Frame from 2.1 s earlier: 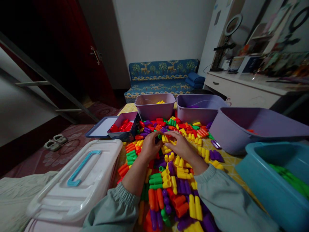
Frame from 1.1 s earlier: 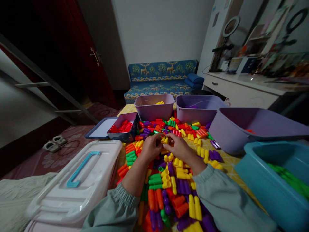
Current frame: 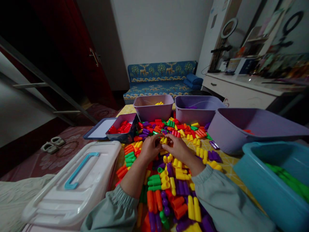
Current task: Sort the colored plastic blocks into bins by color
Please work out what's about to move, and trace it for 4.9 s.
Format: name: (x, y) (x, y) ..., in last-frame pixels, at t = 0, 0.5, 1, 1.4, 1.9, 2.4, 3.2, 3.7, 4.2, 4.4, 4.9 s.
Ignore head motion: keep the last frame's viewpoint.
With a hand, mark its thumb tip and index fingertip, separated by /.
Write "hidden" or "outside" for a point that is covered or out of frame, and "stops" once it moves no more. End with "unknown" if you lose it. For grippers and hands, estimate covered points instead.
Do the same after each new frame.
yellow plastic block: (164, 140) (164, 140) (164, 141) (164, 141) (164, 141) (164, 141) (166, 141) (176, 139) (170, 143) (168, 142) (167, 143)
left hand: (159, 145)/(164, 136) (159, 145)/(164, 136) (158, 145)/(164, 136) (159, 145)/(164, 136) (158, 145)/(164, 136) (158, 146)/(164, 137) (159, 145)/(165, 137) (163, 144)/(165, 138) (167, 147)/(166, 140) (166, 146)/(165, 144) (162, 143)/(165, 137)
right hand: (163, 146)/(163, 137) (163, 146)/(163, 137) (163, 145)/(163, 137) (163, 145)/(163, 137) (164, 146)/(163, 137) (164, 145)/(163, 137) (167, 146)/(164, 137) (175, 145)/(174, 136) (170, 146)/(169, 144) (169, 145)/(170, 146) (167, 143)/(164, 141)

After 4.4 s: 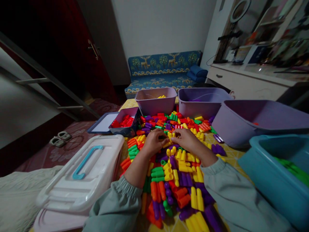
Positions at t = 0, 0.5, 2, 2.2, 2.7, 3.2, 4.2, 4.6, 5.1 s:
yellow plastic block: (171, 136) (170, 137) (166, 91) (167, 95) (166, 95) (161, 97) hidden hidden hidden
red plastic block: (179, 129) (179, 129) (179, 129) (179, 129) (179, 129) (179, 129) (179, 132) (180, 133) (167, 130)
left hand: (169, 139)/(168, 138) (165, 137)/(168, 131) (165, 138)/(168, 132) (165, 138)/(168, 132) (165, 138)/(167, 133) (165, 138)/(167, 133) (165, 138)/(168, 133) (166, 138)/(168, 133) (168, 133)/(166, 126)
right hand: (172, 138)/(173, 140) (170, 137)/(167, 134) (165, 93)/(167, 88) (162, 96)/(166, 92) (163, 99)/(168, 91) (163, 100)/(168, 91) (180, 134)/(177, 125) (180, 136)/(180, 133) (170, 131)/(170, 126)

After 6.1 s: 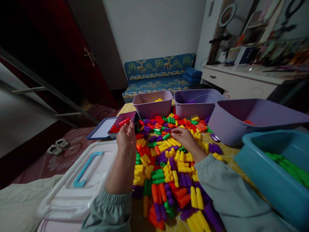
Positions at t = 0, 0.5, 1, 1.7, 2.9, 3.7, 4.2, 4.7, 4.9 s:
left hand: (128, 123)/(125, 125) (154, 135)/(155, 131) (161, 143)/(160, 134) (163, 142)/(165, 131) (165, 135)/(162, 127) stops
right hand: (171, 134)/(171, 132) (171, 134)/(170, 133) (168, 139)/(166, 132) (165, 137)/(163, 130) (173, 129)/(171, 127) (167, 133)/(167, 130) (169, 131)/(169, 129) (168, 132)/(168, 130) (166, 134)/(166, 131)

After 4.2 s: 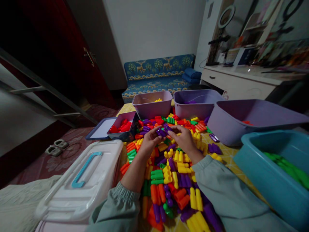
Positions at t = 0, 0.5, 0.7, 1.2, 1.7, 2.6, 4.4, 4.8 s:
purple plastic blocks: (163, 131) (162, 132) (162, 133) (162, 133) (162, 133) (162, 134) (186, 97) hidden
left hand: (164, 137)/(162, 127) (164, 136)/(162, 126) (164, 137)/(163, 127) (166, 137)/(164, 128) (165, 136)/(163, 128) (163, 135)/(162, 129) (187, 100)/(183, 87) (174, 131)/(177, 125)
right hand: (168, 132)/(168, 130) (168, 132)/(167, 130) (166, 134)/(165, 132) (167, 134)/(165, 132) (165, 135)/(165, 133) (164, 137)/(166, 135) (188, 96)/(192, 91) (184, 115)/(184, 112)

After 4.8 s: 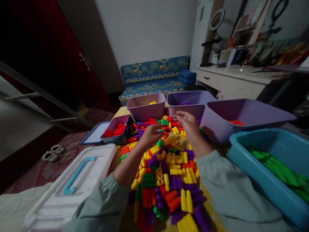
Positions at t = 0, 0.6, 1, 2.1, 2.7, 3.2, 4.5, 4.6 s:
left hand: (166, 133)/(169, 127) outside/(156, 183) (166, 205)/(167, 174) (148, 124)/(145, 121) (159, 135)/(157, 135) (162, 120)/(160, 118) (171, 125)/(169, 122) (171, 126)/(168, 125)
right hand: (176, 117)/(176, 114) (183, 202)/(179, 164) (181, 202)/(176, 168) (167, 136)/(166, 135) (169, 136)/(168, 136) stops

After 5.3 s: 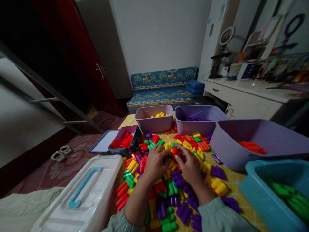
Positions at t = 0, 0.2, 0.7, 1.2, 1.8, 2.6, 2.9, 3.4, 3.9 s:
left hand: (170, 160)/(173, 156) (170, 158)/(172, 152) (173, 157)/(169, 163) (170, 154)/(168, 144) (170, 155)/(171, 148) (167, 155)/(170, 154) (167, 155)/(169, 155) (167, 155)/(168, 155) (170, 155)/(168, 153)
right hand: (177, 155)/(176, 147) (175, 160)/(171, 146) (174, 155)/(173, 146) (174, 156)/(174, 147) (172, 157)/(172, 152) (171, 158)/(170, 156) (171, 158)/(170, 156) (172, 158)/(171, 157) (172, 158)/(171, 154)

